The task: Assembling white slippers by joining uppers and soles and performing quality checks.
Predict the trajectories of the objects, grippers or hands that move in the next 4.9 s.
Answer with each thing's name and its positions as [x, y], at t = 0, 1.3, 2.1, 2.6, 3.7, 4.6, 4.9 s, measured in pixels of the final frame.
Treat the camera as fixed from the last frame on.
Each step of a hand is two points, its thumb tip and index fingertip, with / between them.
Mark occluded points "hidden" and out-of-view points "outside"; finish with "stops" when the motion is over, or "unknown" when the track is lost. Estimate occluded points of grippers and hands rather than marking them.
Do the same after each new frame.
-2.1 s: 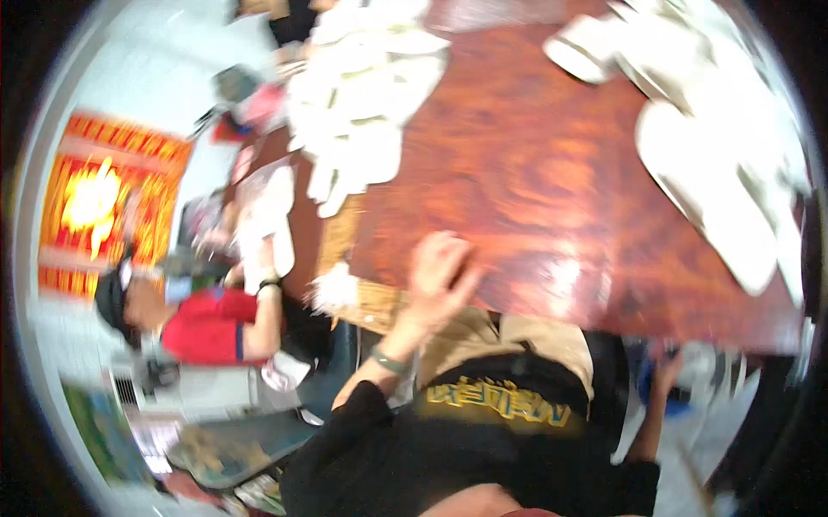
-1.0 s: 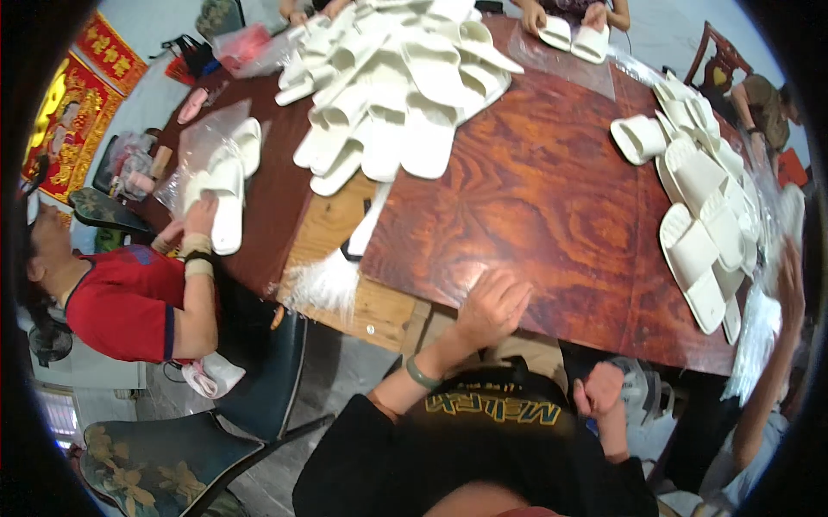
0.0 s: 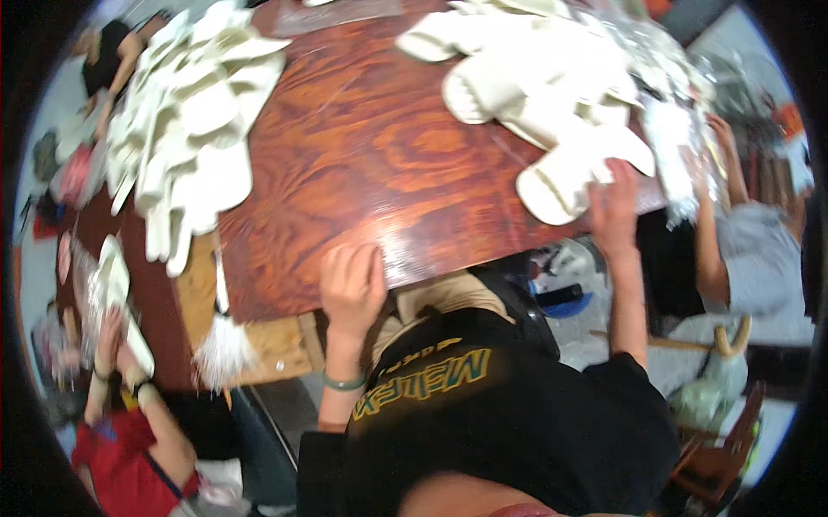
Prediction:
white slide slipper: [577, 176] [399, 225] [381, 202] [388, 203] stops
thin clear plastic tie: hidden [395, 261] [344, 94] [373, 152] [321, 153] [362, 122] [365, 121]
left hand: [376, 253]/[373, 248] [409, 246]/[361, 198] [335, 110]/[319, 110] [353, 172]/[350, 172] [310, 157]/[309, 157] [349, 127]/[346, 125] [351, 129]/[347, 126]
right hand: [595, 185]/[610, 161] [426, 205]/[419, 181] [415, 183]/[401, 147] [420, 80]/[392, 92] [417, 195]/[410, 183] [496, 234]/[475, 208] [488, 240]/[469, 213]

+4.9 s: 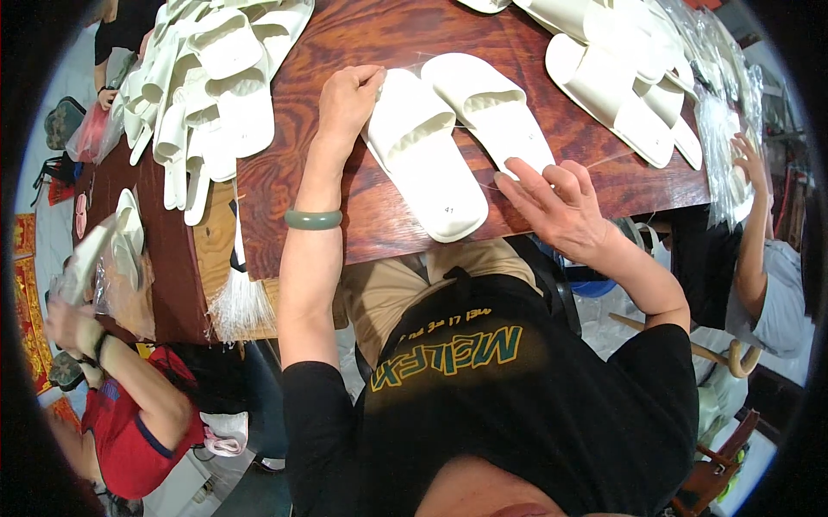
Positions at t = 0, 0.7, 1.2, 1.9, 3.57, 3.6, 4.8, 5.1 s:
thin clear plastic tie: [401, 66] [402, 63] [428, 55] [439, 62] [397, 61] [398, 62] [424, 48] [387, 30]
left hand: [386, 73]/[381, 70] [383, 63]/[381, 58] [422, 49]/[422, 54] [437, 63]/[436, 69] [377, 38]/[377, 39] [379, 40]/[379, 41] [411, 42]/[414, 42] [384, 39]/[394, 35]
right hand: [532, 207]/[514, 176] [505, 226]/[483, 196] [502, 158]/[484, 139] [505, 126]/[494, 111] [490, 116]/[476, 100] [489, 116]/[475, 100] [492, 99]/[491, 76] [406, 46]/[398, 22]

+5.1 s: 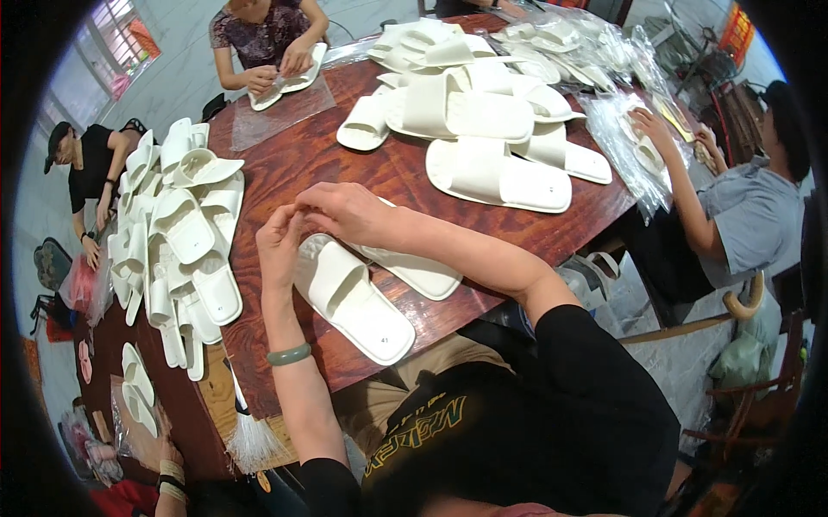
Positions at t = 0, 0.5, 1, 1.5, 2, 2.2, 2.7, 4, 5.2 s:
thin clear plastic tie: [299, 207] [320, 206] [309, 197] [328, 200] [321, 199] [312, 203] [314, 199] [317, 202] [307, 205]
left hand: [300, 212]/[307, 206] [301, 209]/[307, 207] [295, 203]/[302, 197] [325, 205]/[329, 205] [322, 208]/[323, 211] [303, 204]/[311, 207] [302, 205]/[315, 203] [312, 206]/[324, 210] [307, 209]/[318, 214]
right hand: [315, 219]/[302, 201] [337, 204]/[330, 201] [324, 191]/[322, 188] [341, 206]/[328, 180] [330, 204]/[325, 187] [319, 204]/[318, 201] [320, 196]/[317, 189] [323, 198]/[323, 192] [316, 207]/[316, 200]

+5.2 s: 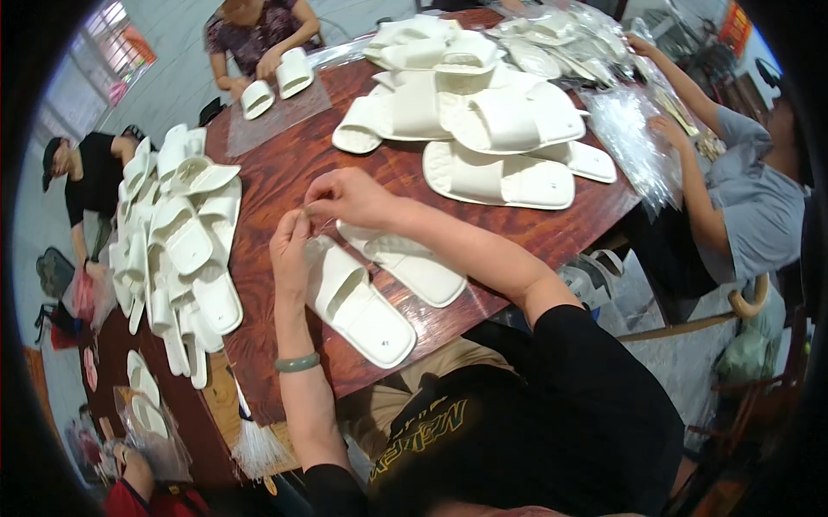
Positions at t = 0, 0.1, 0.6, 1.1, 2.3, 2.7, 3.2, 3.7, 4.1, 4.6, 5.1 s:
white slide slipper: [358, 302] [358, 302] [358, 302] [358, 302] [358, 302] [358, 302] [358, 302] [359, 279] [267, 282] [153, 266] [180, 291]
white slide slipper: [408, 260] [408, 260] [408, 260] [408, 260] [408, 260] [408, 260] [408, 260] [402, 253] [290, 272] hidden hidden
thin clear plastic tie: [305, 208] [313, 206] [320, 203] [322, 203] [327, 200] [328, 204] hidden hidden hidden hidden hidden
left hand: [306, 213]/[317, 217] [310, 215]/[319, 212] [317, 210]/[317, 206] [321, 211]/[323, 209] [325, 208]/[327, 203] [325, 212]/[327, 208] [143, 455]/[153, 457] [388, 245]/[377, 264] [264, 267]/[268, 275] [159, 288]/[159, 286] [181, 292]/[173, 302]
right hand: [314, 210]/[314, 203] [316, 208]/[315, 203] [324, 205]/[324, 202] [327, 200]/[318, 185] [326, 194]/[320, 179] [332, 197]/[326, 185] [340, 159]/[339, 162] [359, 161]/[354, 165] [363, 165]/[362, 171] [337, 187]/[340, 187] [411, 121]/[396, 101]

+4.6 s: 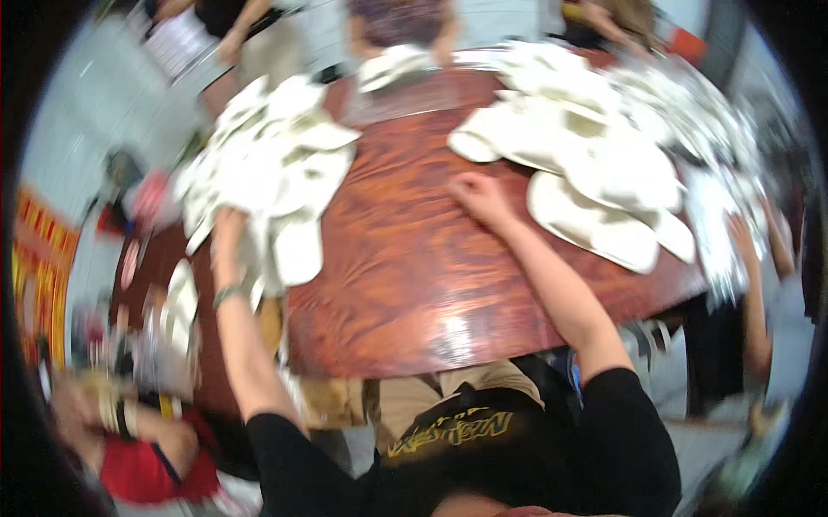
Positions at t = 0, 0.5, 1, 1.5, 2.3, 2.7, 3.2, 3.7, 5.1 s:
white slide slipper: [243, 194] [264, 226] [279, 241] [273, 252] stops
white slide slipper: [621, 171] hidden hidden hidden [529, 228] [530, 253] [460, 274] [415, 285] [401, 290]
white slide slipper: hidden hidden hidden hidden hidden [538, 166] [512, 181] [463, 241] [460, 252]
left hand: [242, 215]/[242, 214] [266, 227]/[253, 232] [262, 240]/[257, 242] [356, 216]/[351, 221] [410, 224]/[412, 234] [529, 263]/[488, 227] [448, 282]/[414, 259] [396, 286]/[381, 259] [421, 325]/[430, 318]
right hand: [452, 186]/[453, 186] [536, 149]/[526, 126] [620, 94]/[619, 90] [622, 139]/[613, 122] [553, 202]/[538, 175] [568, 173]/[562, 145] [511, 193]/[519, 195] [468, 217]/[456, 184] [460, 315]/[448, 319]

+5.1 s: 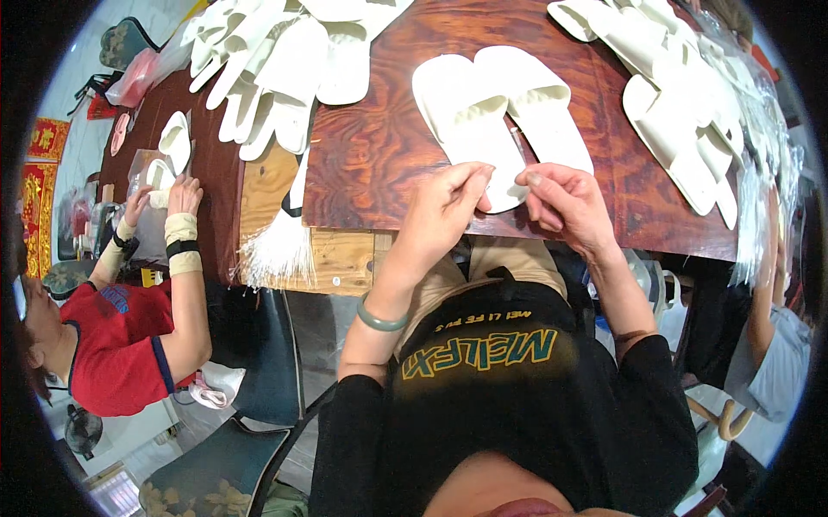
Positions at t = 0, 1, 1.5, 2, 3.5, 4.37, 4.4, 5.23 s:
thin clear plastic tie: [505, 178] [432, 51] [438, 62] [426, 34] [464, 43] [491, 53] [491, 53] [495, 22]
left hand: [488, 177]/[496, 172] [412, 33]/[406, 52] [437, 27]/[399, 27] [428, 39]/[435, 40] [457, 26]/[467, 34] [481, 49]/[487, 58] [483, 49]/[488, 58] [485, 15]/[488, 22]
right hand: [538, 177]/[520, 178] [492, 118]/[497, 118] [488, 111]/[492, 109] [545, 149]/[540, 141] [536, 114]/[525, 99] [538, 110]/[530, 101] [539, 110]/[531, 101] [507, 29]/[493, 23]

